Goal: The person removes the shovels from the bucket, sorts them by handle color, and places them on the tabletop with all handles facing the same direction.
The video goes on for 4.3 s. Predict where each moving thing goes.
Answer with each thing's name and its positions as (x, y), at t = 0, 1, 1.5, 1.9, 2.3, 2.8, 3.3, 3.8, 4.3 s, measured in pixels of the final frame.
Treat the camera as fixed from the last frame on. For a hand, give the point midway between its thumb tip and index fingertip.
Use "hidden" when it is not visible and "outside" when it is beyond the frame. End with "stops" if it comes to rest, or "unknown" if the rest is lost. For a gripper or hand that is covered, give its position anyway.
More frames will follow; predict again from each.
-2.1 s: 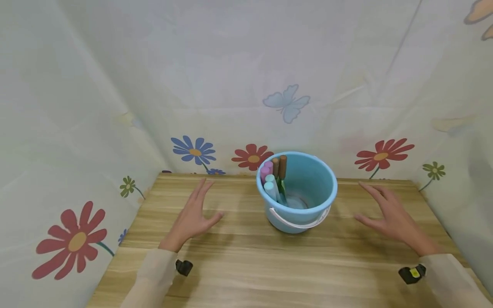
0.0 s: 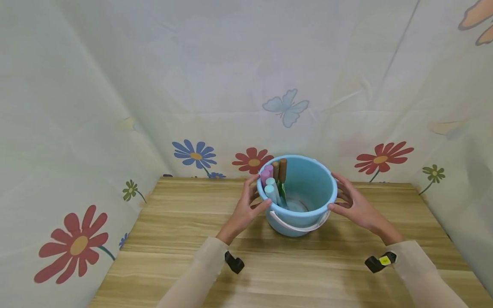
light blue plastic bucket: (297, 195) (295, 195) (287, 193) (275, 192) (260, 191) (239, 191) (218, 190) (202, 190) (198, 191)
green shovel with wooden handle: (282, 181) (282, 181) (272, 180) (262, 180) (248, 179) (229, 179) (210, 179) (195, 180) (191, 180)
left hand: (259, 186) (258, 186) (250, 185) (239, 185) (224, 184) (203, 185) (183, 185) (166, 185) (162, 186)
right hand: (323, 187) (321, 187) (313, 185) (300, 183) (283, 181) (262, 178) (242, 176) (226, 175) (222, 175)

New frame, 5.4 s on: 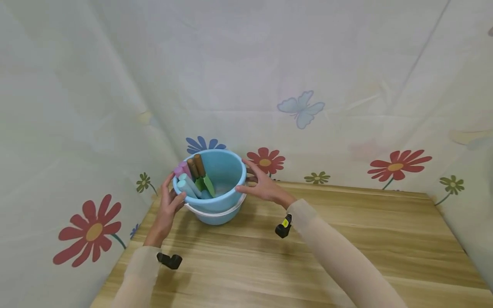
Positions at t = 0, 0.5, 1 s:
right hand: (235, 172) (232, 162) (215, 152)

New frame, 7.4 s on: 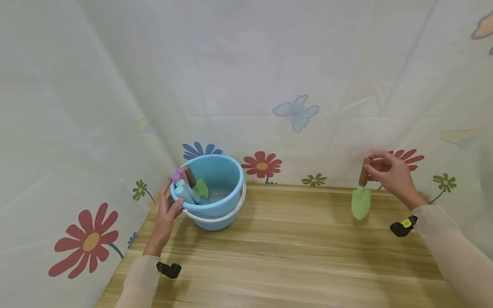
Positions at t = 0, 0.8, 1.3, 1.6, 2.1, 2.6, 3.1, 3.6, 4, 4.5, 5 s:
green shovel with wooden handle: (362, 192) (381, 211) (389, 217) (390, 219) (390, 219) (389, 220) (389, 220) (387, 221) (385, 227) stops
right hand: (359, 163) (370, 182) (373, 190) (373, 193) (370, 193) (370, 193) (369, 193) (370, 192) (373, 190) (369, 188) (361, 185)

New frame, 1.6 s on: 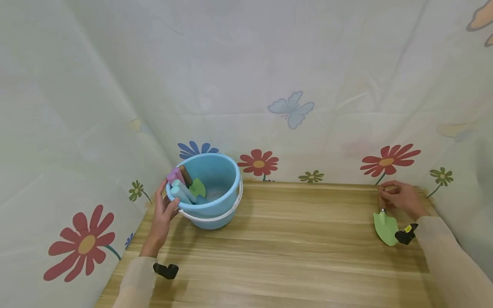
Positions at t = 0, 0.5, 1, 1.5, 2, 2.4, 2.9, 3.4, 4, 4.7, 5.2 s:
right hand: (371, 189) (367, 189) (367, 189) (366, 189) (367, 188) (371, 186) (366, 184) (358, 181) (342, 177) (324, 171) (312, 166)

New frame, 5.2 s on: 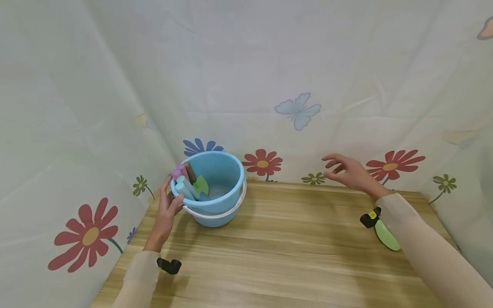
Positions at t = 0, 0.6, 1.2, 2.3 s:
right hand: (316, 167) (303, 162) (288, 161) (247, 149)

